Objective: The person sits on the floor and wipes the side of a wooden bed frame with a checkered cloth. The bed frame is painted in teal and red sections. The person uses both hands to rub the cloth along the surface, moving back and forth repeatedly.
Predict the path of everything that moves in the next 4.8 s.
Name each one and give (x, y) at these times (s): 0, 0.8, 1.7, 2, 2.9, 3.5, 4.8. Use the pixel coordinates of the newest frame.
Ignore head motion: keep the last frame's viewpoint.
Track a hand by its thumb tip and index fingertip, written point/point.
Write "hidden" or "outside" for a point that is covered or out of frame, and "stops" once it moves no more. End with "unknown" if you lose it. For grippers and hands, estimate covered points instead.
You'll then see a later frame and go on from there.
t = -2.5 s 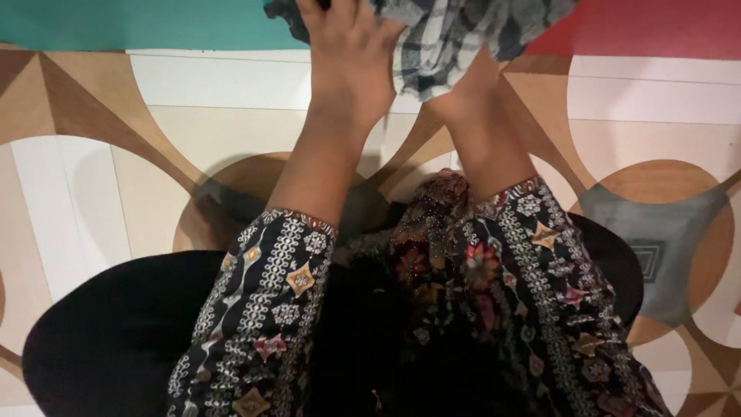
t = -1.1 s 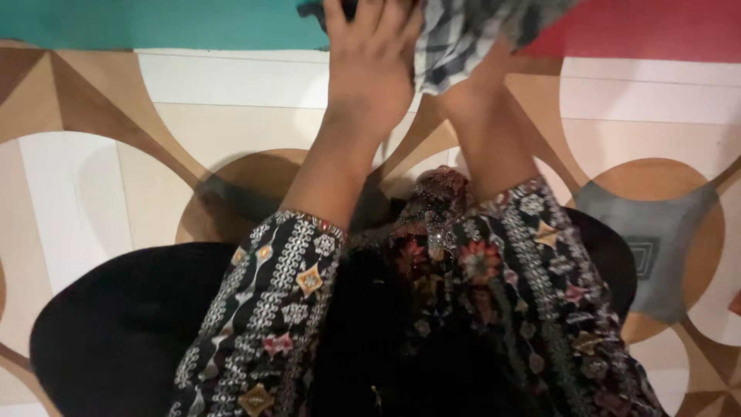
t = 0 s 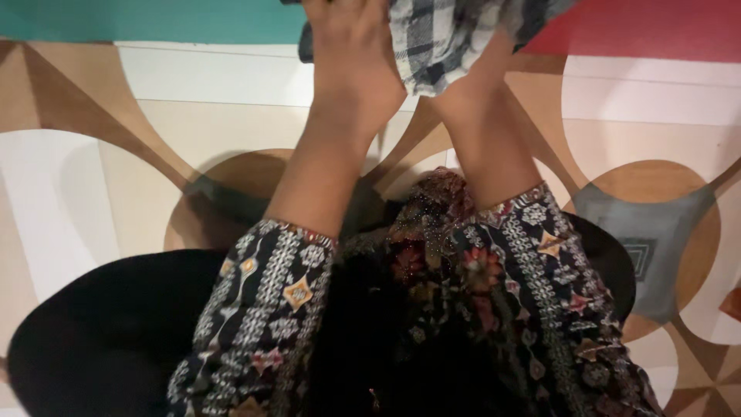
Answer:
gray checkered cloth: (446, 29) (392, 63) outside (443, 16) (401, 67) (443, 15) (479, 28)
left hand: (381, 34)/outside (382, 97)/(382, 41) (398, 8)/outside (392, 38)/(389, 48) (382, 114)/(375, 69) (397, 40)/outside (380, 34)/(398, 4)
right hand: (413, 25)/outside (384, 98)/(392, 49) (492, 5)/outside (415, 41)/outside (386, 111)/(406, 55) (419, 29)/outside (446, 23)/outside

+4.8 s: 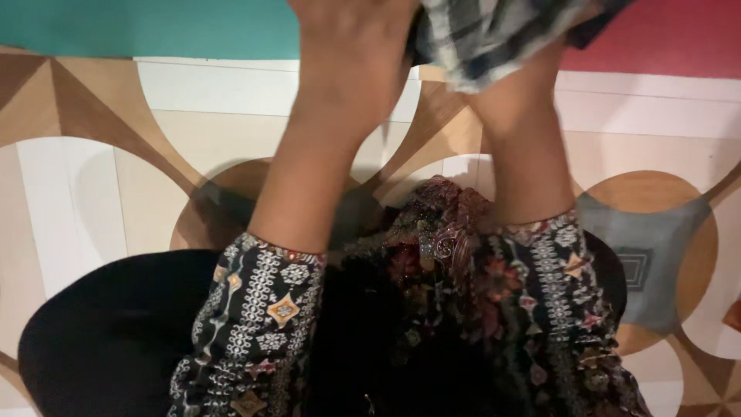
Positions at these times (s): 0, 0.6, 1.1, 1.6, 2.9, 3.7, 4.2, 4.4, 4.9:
gray checkered cloth: (498, 29) (432, 31) (399, 45) (486, 15) (515, 15) (403, 44) outside outside (435, 28)
left hand: (392, 37)/(411, 5) (404, 66)/(409, 6) (370, 97)/(369, 39) (409, 38)/outside (449, 44)/outside (382, 75)/(379, 33) (456, 66)/outside outside (388, 43)/(397, 4)
right hand: (463, 24)/outside (398, 70)/(411, 24) (382, 83)/(397, 21) (508, 14)/outside (471, 65)/(519, 1) (387, 96)/(385, 61) (435, 46)/outside outside (453, 50)/(480, 5)

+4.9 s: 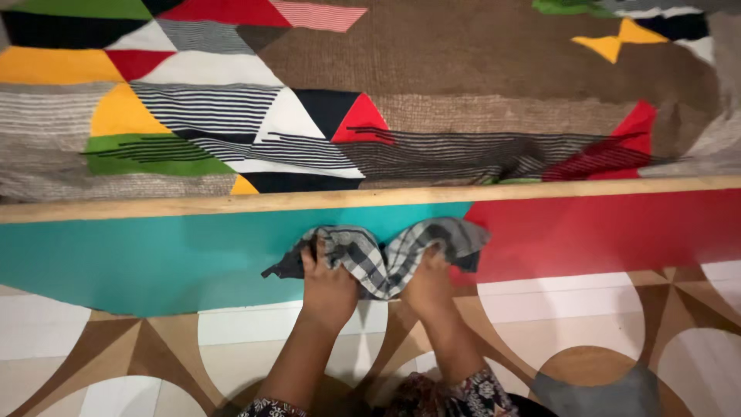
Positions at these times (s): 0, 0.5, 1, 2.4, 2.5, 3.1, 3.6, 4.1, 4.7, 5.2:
gray checkered cloth: (384, 262) (360, 294) (364, 243) (357, 300) (355, 301) (381, 257) (372, 272) (361, 292) (378, 264) (356, 271)
left hand: (351, 279)/(354, 254) (343, 319)/(339, 296) (362, 251)/(332, 210) (352, 327)/(343, 307) (353, 334)/(342, 308) (339, 263)/(304, 232) (341, 286)/(341, 262) (346, 314)/(340, 301) (338, 285)/(333, 281) (339, 297)/(338, 290)
right hand: (403, 271)/(414, 241) (371, 329)/(378, 290) (381, 272)/(387, 234) (348, 340)/(362, 305) (350, 343)/(361, 303) (401, 258)/(456, 206) (393, 297)/(406, 272) (378, 322)/(382, 295) (374, 290)/(389, 251) (356, 301)/(355, 277)

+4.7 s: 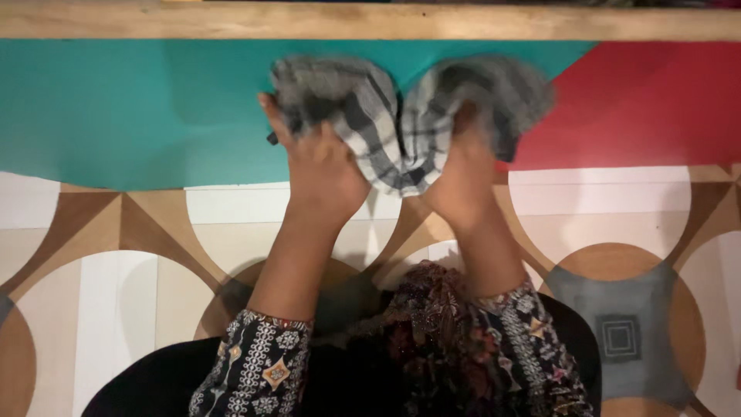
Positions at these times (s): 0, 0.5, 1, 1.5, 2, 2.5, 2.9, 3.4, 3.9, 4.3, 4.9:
gray checkered cloth: (405, 125) (374, 141) (371, 167) (374, 168) (386, 130) (375, 145) (365, 160) (369, 165) (432, 116) (400, 121) (381, 155)
left hand: (357, 148)/(350, 145) (355, 168)/(353, 161) (355, 191)/(347, 173) (355, 186)/(348, 163) (364, 121)/(302, 60) (367, 168)/(354, 142) (362, 187)/(340, 159) (355, 188)/(344, 152) (382, 99)/(337, 39) (385, 143)/(387, 100) (372, 177)/(363, 135)
right hand: (399, 156)/(419, 111) (372, 175)/(371, 149) (372, 197)/(381, 160) (394, 194)/(396, 169) (440, 123)/(466, 83) (384, 174)/(397, 154) (386, 194)/(387, 158) (388, 192)/(390, 160) (434, 118)/(541, 40) (387, 140)/(387, 119) (361, 197)/(379, 144)

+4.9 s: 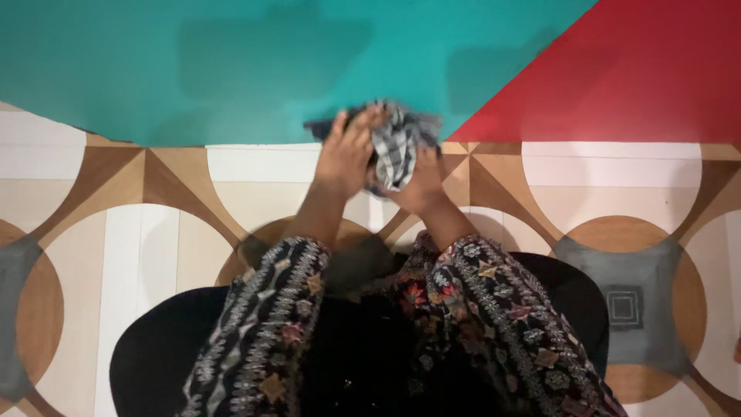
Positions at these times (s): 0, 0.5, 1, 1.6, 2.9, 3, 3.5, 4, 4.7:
gray checkered cloth: (390, 141) (421, 114) (386, 115) (372, 148) (401, 118) (394, 129) (382, 143) (404, 99) (380, 137)
left hand: (382, 161)/(375, 125) (335, 115)/(334, 102) (357, 134)/(354, 118) (349, 169)/(349, 147) (364, 141)/(364, 133) (365, 148)/(366, 134) (359, 166)/(357, 145) (347, 102)/(324, 101) (361, 159)/(362, 123)
right hand: (372, 177)/(389, 132) (402, 130)/(425, 81) (387, 151)/(402, 118) (367, 184)/(372, 160) (401, 141)/(407, 121) (395, 149)/(401, 127) (382, 168)/(383, 137) (435, 109)/(473, 68) (399, 179)/(405, 162)

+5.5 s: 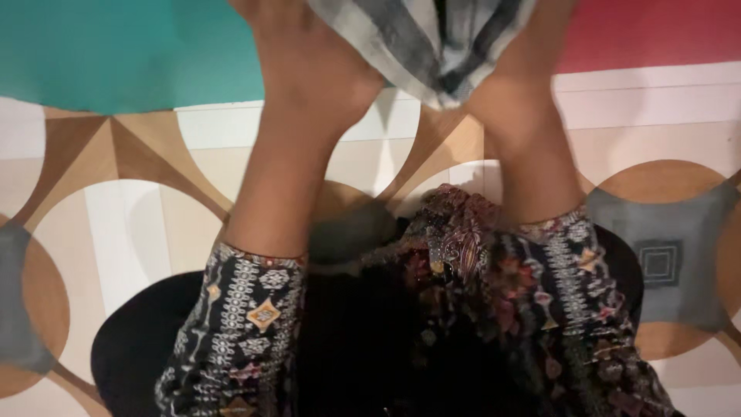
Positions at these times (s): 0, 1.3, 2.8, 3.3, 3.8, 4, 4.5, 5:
gray checkered cloth: (438, 41) (410, 29) (394, 72) (381, 90) (373, 122) (374, 131) (384, 109) (388, 67)
left hand: (367, 57)/(351, 56) (312, 30)/outside (375, 99)/(356, 85) (391, 108)/(368, 73) (363, 153)/(356, 127) (371, 157)/(366, 133) (400, 146)/(396, 108) (298, 33)/outside
right hand: (443, 59)/(455, 0) (433, 62)/outside (412, 89)/(431, 40) (399, 134)/(405, 120) (377, 157)/(381, 121) (384, 165)/(388, 132) (395, 130)/(399, 90) (414, 72)/(426, 14)

